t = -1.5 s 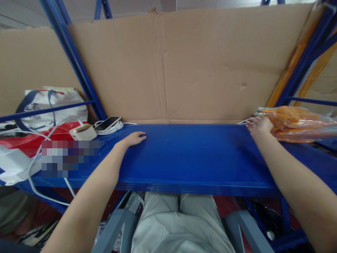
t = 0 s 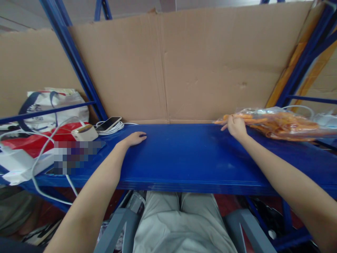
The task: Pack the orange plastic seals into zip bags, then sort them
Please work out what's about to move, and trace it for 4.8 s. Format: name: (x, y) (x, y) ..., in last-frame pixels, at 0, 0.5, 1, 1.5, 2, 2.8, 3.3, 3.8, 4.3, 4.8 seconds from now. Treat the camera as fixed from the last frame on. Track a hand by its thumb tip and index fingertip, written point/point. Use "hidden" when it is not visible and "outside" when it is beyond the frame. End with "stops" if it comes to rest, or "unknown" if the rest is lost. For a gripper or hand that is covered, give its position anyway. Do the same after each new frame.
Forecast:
clear zip bag with colorful header: (245, 118) (192, 130) (191, 128) (190, 127) (188, 121) stops
bunch of orange plastic seals: (242, 119) (190, 131) (190, 129) (190, 127) (189, 124) (191, 125) (188, 123) (191, 125) (190, 127) (189, 128)
left hand: (146, 137)/(146, 134) (146, 137)/(146, 134) (152, 135)/(154, 130) (174, 132)/(176, 133) (177, 117)/(176, 118) (184, 120)/(181, 118) (180, 116)/(180, 118) (186, 121)/(186, 123) (185, 120)/(184, 122) (184, 124)/(186, 127)
right hand: (226, 115)/(217, 126) (214, 123)/(205, 127) unknown

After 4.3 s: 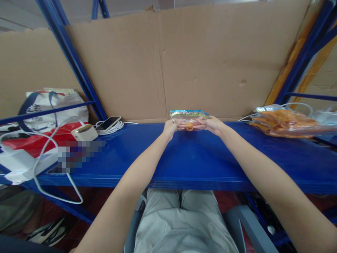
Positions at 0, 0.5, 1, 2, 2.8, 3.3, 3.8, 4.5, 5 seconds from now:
clear zip bag with colorful header: (189, 119) (188, 119) (189, 118) (189, 108) (184, 117) (183, 112) (184, 122) (184, 109) (177, 115)
left hand: (185, 118)/(184, 120) (184, 123)/(185, 126) (186, 123)/(184, 122) (166, 104)/(177, 104) (165, 104)/(165, 103) (164, 99)/(164, 99) (172, 106)/(175, 109) (168, 99)/(159, 93) (161, 108)/(152, 98)
right hand: (196, 120)/(196, 120) (194, 121)/(194, 121) (195, 119)/(198, 120) (205, 105)/(198, 96) (209, 97)/(200, 113) (214, 96)/(203, 115) (201, 110)/(203, 123) (199, 105)/(199, 115) (198, 120)/(199, 122)

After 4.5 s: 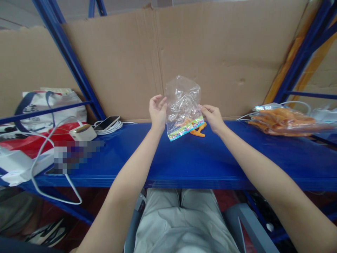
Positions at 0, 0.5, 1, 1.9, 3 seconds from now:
clear zip bag with colorful header: (183, 108) (176, 114) (179, 117) (195, 114) (183, 125)
left hand: (167, 98)/(158, 92) (160, 107)/(150, 97) (163, 112)/(156, 98) (182, 124)/(180, 126) unknown
right hand: (197, 104)/(198, 114) (197, 119)/(198, 121) (195, 113)/(195, 118) (208, 104)/(204, 110) (193, 117)/(196, 120)

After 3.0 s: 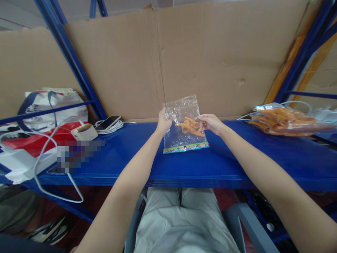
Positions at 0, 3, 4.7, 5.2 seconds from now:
clear zip bag with colorful header: (184, 124) (132, 122) (130, 126) (130, 126)
clear zip bag with colorful header: (282, 117) (284, 116) hidden (254, 107)
bunch of orange plastic seals: hidden (284, 117) hidden (255, 107)
right hand: (194, 117)/(197, 120) (256, 121)/(250, 116) unknown

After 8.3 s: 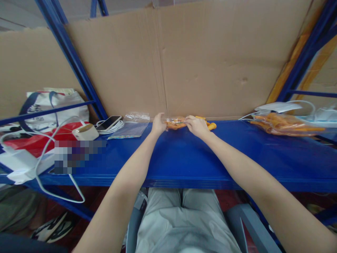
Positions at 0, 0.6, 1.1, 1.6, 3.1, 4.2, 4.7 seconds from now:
clear zip bag with colorful header: (177, 123) (183, 118) (181, 119) (180, 118) (179, 121) (181, 119) (181, 119)
bunch of orange plastic seals: (177, 124) (184, 121) (180, 122) (180, 121) (180, 124) stops
left hand: (168, 124)/(166, 114) (181, 124)/(173, 112) (177, 119)/(176, 118) (175, 118)/(172, 113) (176, 122)/(175, 122) (178, 124)/(175, 120) (175, 118)/(172, 120)
right hand: (184, 122)/(181, 124) (193, 111)/(196, 112) (186, 115)/(188, 115) (187, 114)/(186, 116) (184, 117)/(185, 117) unknown

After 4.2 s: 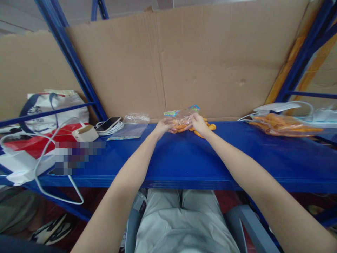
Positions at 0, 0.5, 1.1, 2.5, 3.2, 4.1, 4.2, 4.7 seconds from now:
clear zip bag with colorful header: (181, 120) (180, 120) (176, 121) (178, 122) (182, 125) (180, 134) (180, 132) (185, 125)
left hand: (177, 125)/(174, 121) (174, 119)/(172, 121) (167, 115)/(166, 113) (164, 118)/(165, 119) (165, 117)/(165, 122) (166, 120)/(165, 123) (167, 120)/(166, 123) (172, 115)/(170, 125)

